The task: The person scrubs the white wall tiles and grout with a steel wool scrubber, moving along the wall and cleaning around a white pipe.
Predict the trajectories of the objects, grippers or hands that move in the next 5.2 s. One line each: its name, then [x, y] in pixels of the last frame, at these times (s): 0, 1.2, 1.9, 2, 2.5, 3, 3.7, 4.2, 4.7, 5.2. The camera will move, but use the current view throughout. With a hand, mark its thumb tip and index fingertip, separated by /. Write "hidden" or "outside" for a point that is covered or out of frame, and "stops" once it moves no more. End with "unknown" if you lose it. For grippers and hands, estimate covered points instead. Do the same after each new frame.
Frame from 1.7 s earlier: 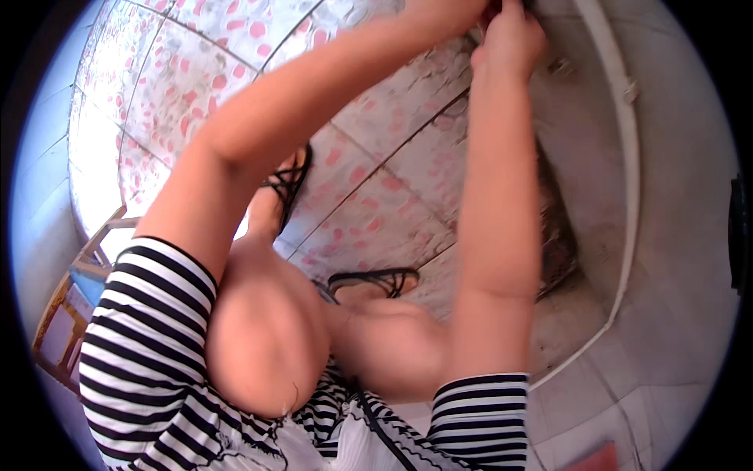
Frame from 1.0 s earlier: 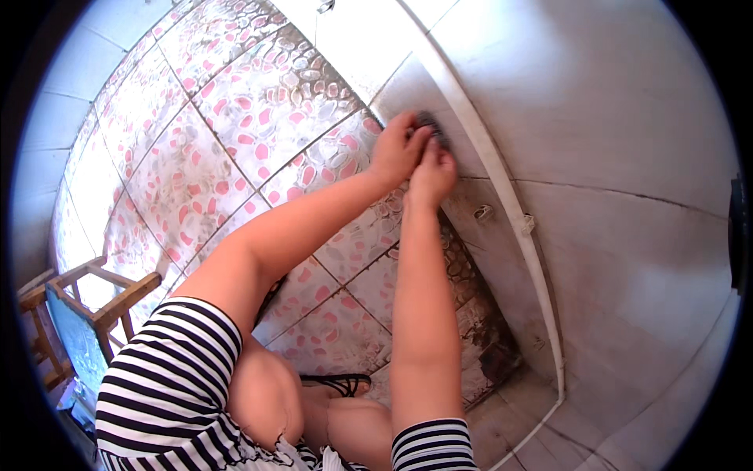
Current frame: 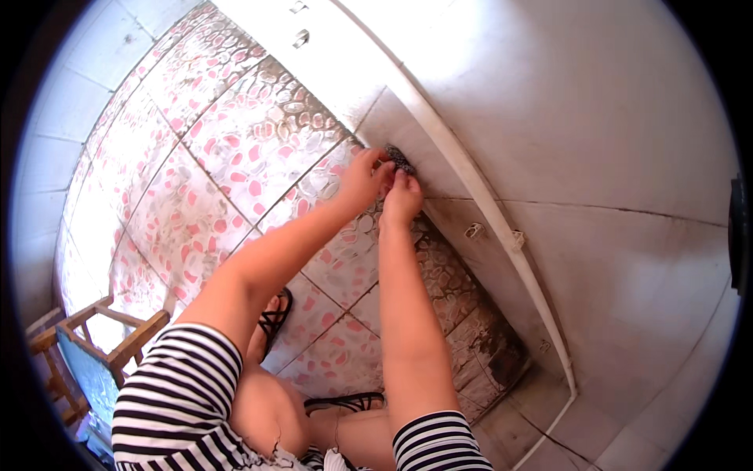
steel wool scrubber: [399, 160] [419, 177] [398, 162] [412, 185] [470, 229] [419, 204] [426, 220] [347, 128] [336, 115] [359, 140]
left hand: [391, 162]/[384, 155] [415, 182]/[416, 171] [406, 164]/[396, 160] [422, 185]/[410, 180] [461, 220]/[453, 219] [418, 200]/[416, 194] [429, 213]/[423, 207] [343, 118]/[335, 112] [347, 114]/[342, 115] [352, 130]/[347, 128]
right hand: [399, 162]/[392, 162] [427, 350]/[424, 343] [424, 358]/[422, 351] [423, 352]/[420, 345] [417, 356]/[415, 348] [423, 355]/[420, 348] [416, 353]/[414, 346] [425, 360]/[423, 353] [420, 350]/[417, 344] [408, 336]/[406, 329]

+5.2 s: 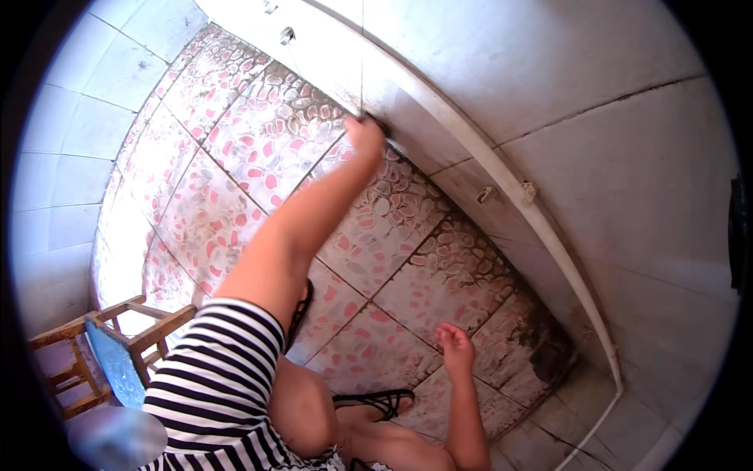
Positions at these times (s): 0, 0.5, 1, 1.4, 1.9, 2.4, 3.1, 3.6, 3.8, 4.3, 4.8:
steel wool scrubber: [373, 124] [391, 143] [376, 125] [338, 86] [352, 68] [384, 77] [378, 110] [389, 127] [364, 117] [385, 79] [359, 55]
left hand: [364, 114]/[359, 114] [389, 132]/[384, 132] [359, 106]/[352, 109] [312, 73]/[308, 77] [350, 58]/[346, 62] [381, 75]/[374, 71] [379, 111]/[375, 104] [387, 126]/[384, 118] [358, 112]/[353, 104] [368, 72]/[365, 65] [354, 60]/[355, 50]
right hand: [439, 328]/[437, 320] [438, 316]/[437, 309] [428, 312]/[428, 306] [436, 329]/[436, 324] [435, 324]/[434, 319] [430, 330]/[429, 323] [424, 323]/[422, 316] [419, 320]/[418, 314] [423, 323]/[422, 317] [424, 322]/[423, 316] [422, 292]/[420, 287]

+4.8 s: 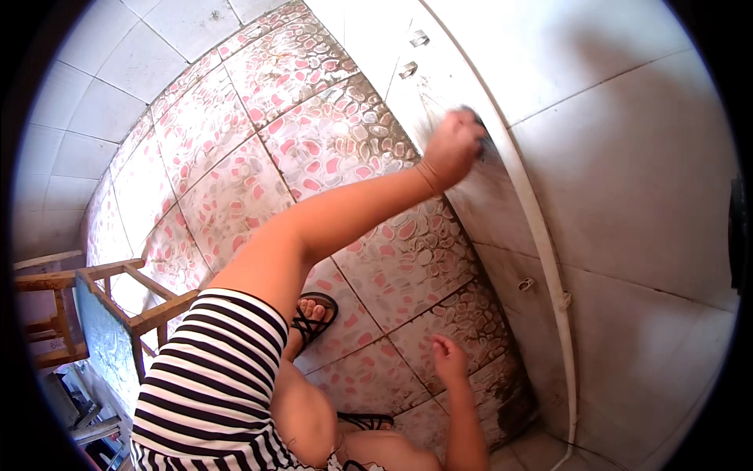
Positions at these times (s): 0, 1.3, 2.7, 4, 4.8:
steel wool scrubber: [474, 130] [396, 40] [390, 55] outside [391, 110]
left hand: [467, 132]/[473, 124] [381, 32]/[381, 29] [392, 61]/[392, 48] [390, 7]/outside [393, 109]/[391, 106]
right hand: [438, 341]/[436, 335] [566, 134]/[543, 111] [536, 134]/[527, 124] [544, 128]/[525, 119] [531, 124]/[509, 110]

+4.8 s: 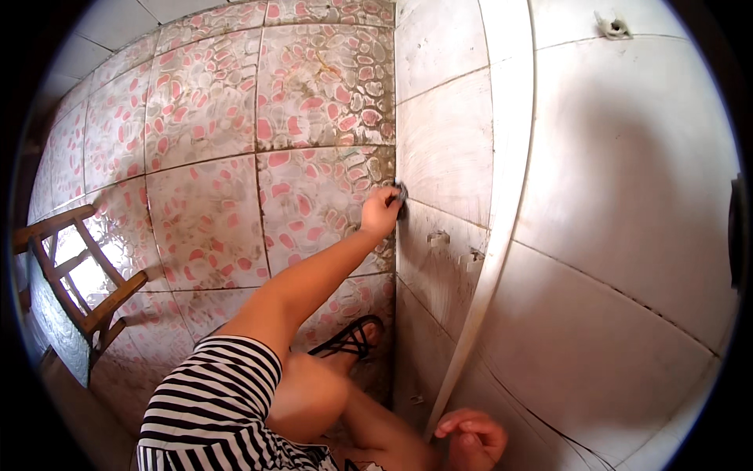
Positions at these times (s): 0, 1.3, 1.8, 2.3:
steel wool scrubber: [400, 198] [404, 239] [397, 271] [407, 297]
left hand: [402, 199]/[402, 194] [400, 236]/[402, 228] [396, 261]/[398, 255] [400, 288]/[404, 281]
right hand: [465, 438]/[464, 424] [462, 438]/[459, 423] [460, 440]/[458, 426] [445, 443]/[440, 432]

